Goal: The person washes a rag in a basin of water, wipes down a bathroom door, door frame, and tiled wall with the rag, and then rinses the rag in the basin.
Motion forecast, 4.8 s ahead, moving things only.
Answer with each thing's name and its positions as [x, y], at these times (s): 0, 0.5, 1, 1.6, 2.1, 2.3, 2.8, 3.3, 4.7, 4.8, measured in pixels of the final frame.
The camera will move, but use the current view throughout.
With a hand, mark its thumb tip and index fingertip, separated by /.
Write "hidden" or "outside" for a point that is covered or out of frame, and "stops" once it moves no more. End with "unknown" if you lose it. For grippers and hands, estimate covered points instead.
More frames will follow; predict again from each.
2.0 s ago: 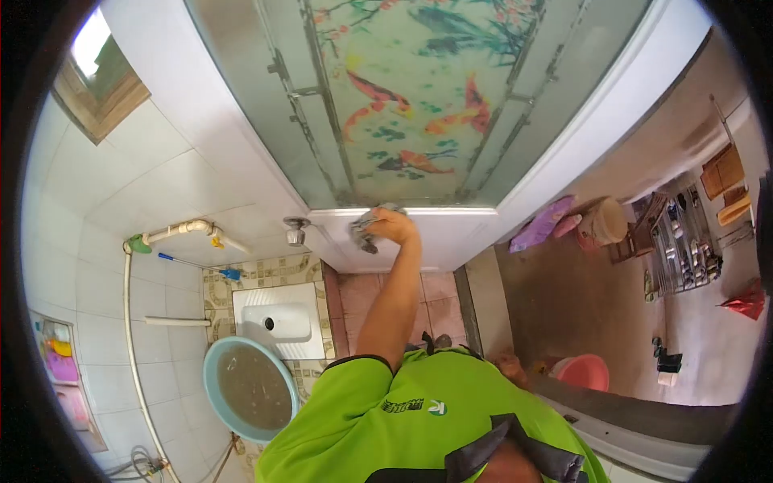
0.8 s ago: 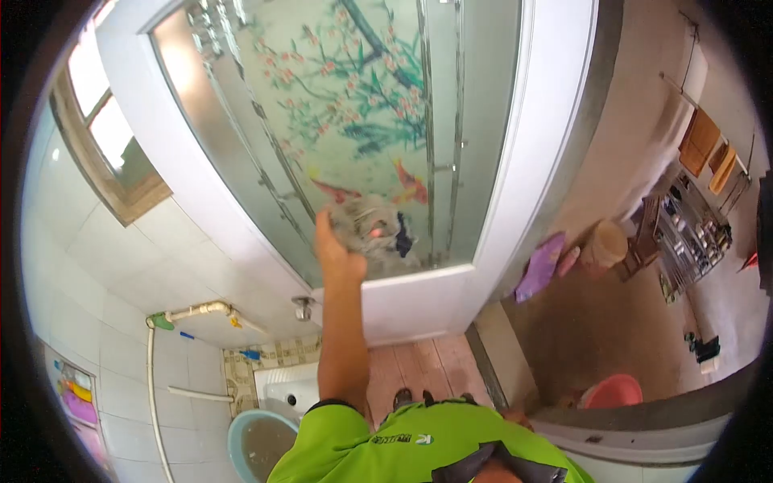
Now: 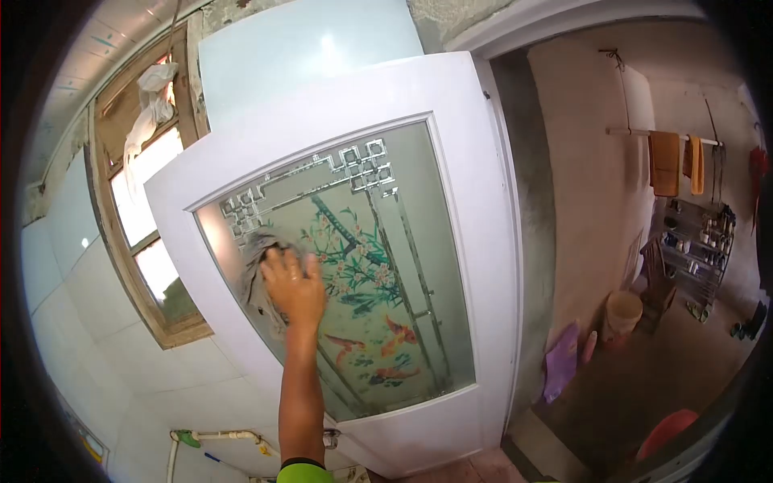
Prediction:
gray rag: [263, 272] [275, 194] [301, 105] [164, 204] [300, 92] [415, 81] [334, 104] [165, 230] [241, 361] [258, 353]

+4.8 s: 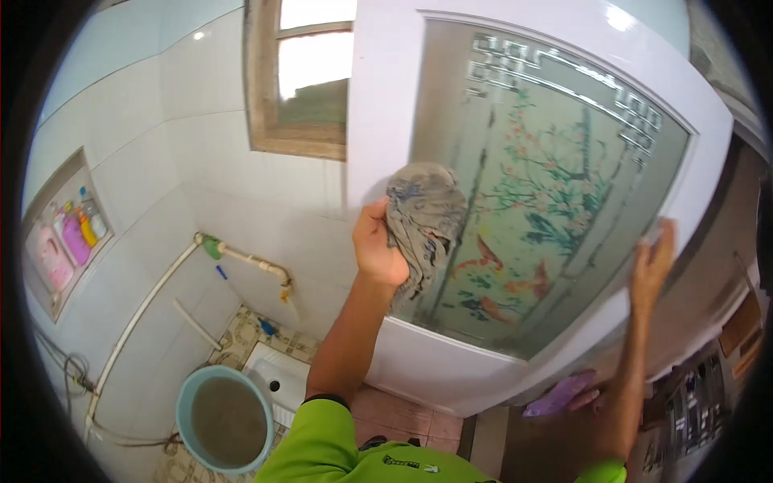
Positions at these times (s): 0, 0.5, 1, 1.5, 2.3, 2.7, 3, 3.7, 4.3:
gray rag: [423, 217] [498, 320] [333, 236] [414, 325] [459, 344] [348, 211] [345, 224] [286, 204] [367, 122]
left hand: [378, 202]/[413, 183] [464, 327]/[471, 314] [343, 247]/[331, 233] [428, 333]/[411, 324] [457, 334]/[450, 325] [376, 224]/[360, 210] [357, 237]/[343, 221] [301, 194]/[287, 196] [387, 145]/[377, 120]
right hand: [636, 244]/[660, 223] [505, 341]/[510, 318] [602, 291]/[631, 260] [598, 272]/[622, 253] [602, 276]/[623, 255] [604, 277]/[623, 257] [604, 277]/[623, 257] [601, 277]/[625, 258] [609, 283]/[628, 262]

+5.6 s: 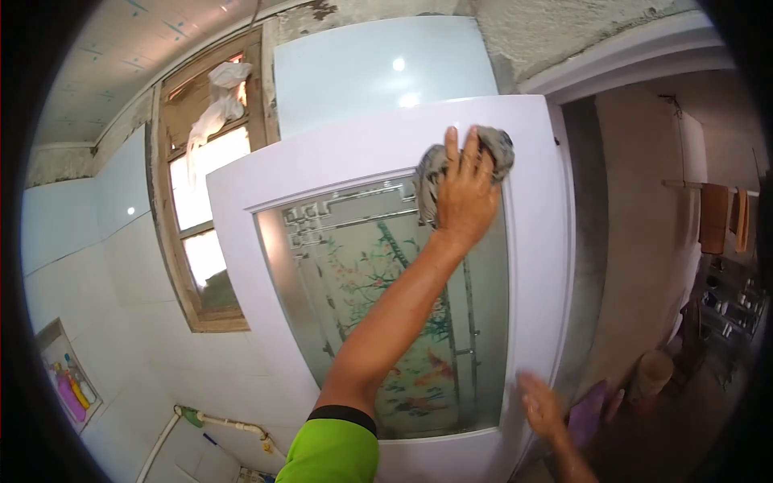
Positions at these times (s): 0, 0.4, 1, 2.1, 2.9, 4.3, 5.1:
gray rag: [461, 163] [494, 163] [530, 165] [377, 375] [585, 251] [579, 207] [503, 412]
white door with painted glass panel: [405, 338] [405, 338] [405, 338] [405, 338] [405, 338] [406, 344] [402, 363]

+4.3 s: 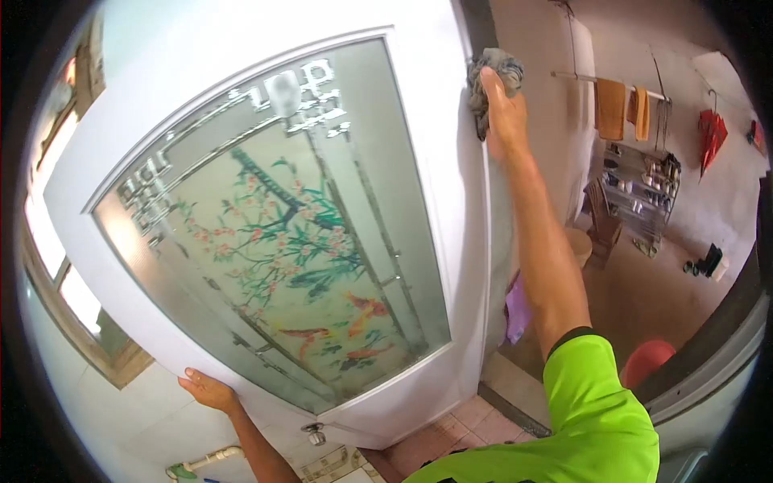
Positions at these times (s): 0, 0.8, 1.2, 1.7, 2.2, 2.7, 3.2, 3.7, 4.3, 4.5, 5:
gray rag: [493, 82] [455, 328] [432, 364] [414, 415] [403, 418] [226, 377] [301, 386] [349, 396] [345, 448] outside hidden
white door with painted glass panel: [320, 296] [326, 323] [332, 350] [358, 338] [361, 327] [325, 303] [322, 319] [316, 315] [321, 285] [387, 272] [477, 280]
left hand: [185, 370]/[182, 369] [196, 393]/[192, 390] [201, 430]/[200, 423] [249, 468]/[227, 444] [278, 479]/[264, 454] [261, 468]/[234, 433] [255, 467]/[232, 429] outside/[254, 459] outside/[246, 460] outside/[262, 479] outside
right hand: [483, 85]/[477, 90] [444, 316]/[458, 308] [420, 355]/[434, 342] [407, 398]/[407, 399] [394, 406]/[395, 403] [232, 403]/[221, 358] [299, 409]/[278, 371] [336, 417]/[342, 385] [340, 458]/[352, 437] outside unknown

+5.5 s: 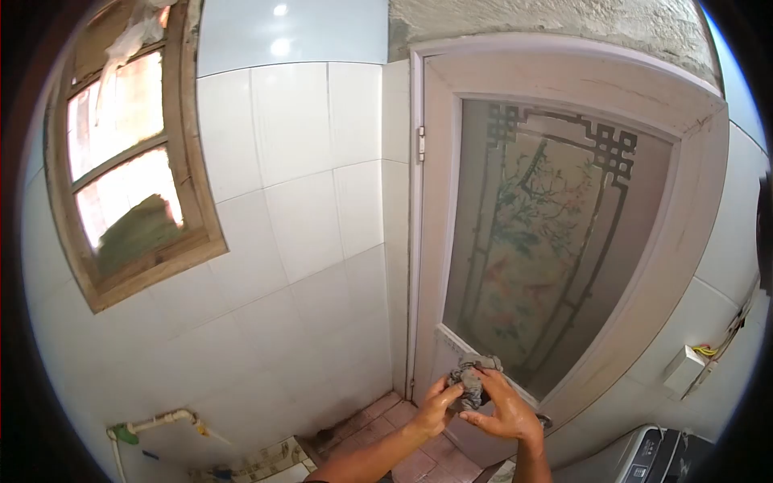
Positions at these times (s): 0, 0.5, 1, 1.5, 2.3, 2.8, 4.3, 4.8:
gray rag: [471, 380] [564, 234] [536, 69] [558, 72] [709, 213] [752, 141] [568, 375] [546, 321]
left hand: [461, 383]/[471, 371] [427, 314]/[447, 296] [422, 311]/[430, 295] [421, 316]/[426, 302] [409, 333]/[414, 328] [440, 350]/[443, 345] [445, 348]/[451, 336] [441, 359]/[445, 351]
right hand: [465, 414]/[477, 371] [563, 244]/[574, 230] [513, 78]/[519, 57] [544, 90]/[537, 67] [696, 208]/[711, 192] unknown

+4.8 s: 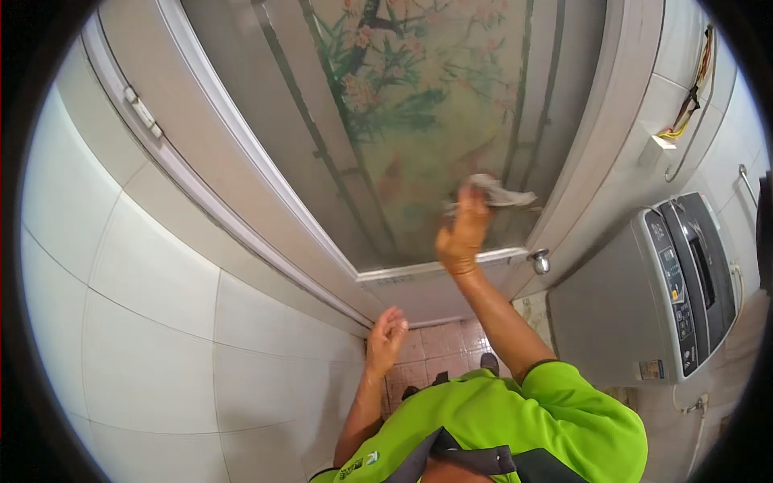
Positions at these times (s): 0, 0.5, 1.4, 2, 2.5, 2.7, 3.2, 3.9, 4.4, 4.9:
gray rag: [489, 196] [514, 158] [294, 122] hidden [142, 50] [206, 190] [347, 289] [523, 269] [591, 245] [551, 245]
white door with painted glass panel: [429, 145] [429, 145] [429, 145] [429, 145] [429, 145] [429, 145] [429, 145] [429, 145] [455, 161] [434, 158]
left hand: [405, 324]/[395, 308] [388, 338]/[383, 327] [403, 325]/[401, 314] [380, 349]/[375, 340] [369, 364]/[364, 354] [367, 364]/[362, 355] [379, 373]/[371, 362] [417, 351]/[412, 341] [423, 346]/[419, 337] [433, 340]/[430, 330]
right hand: [447, 222]/[461, 190] [488, 181]/[489, 165] [306, 131]/[290, 113] unknown

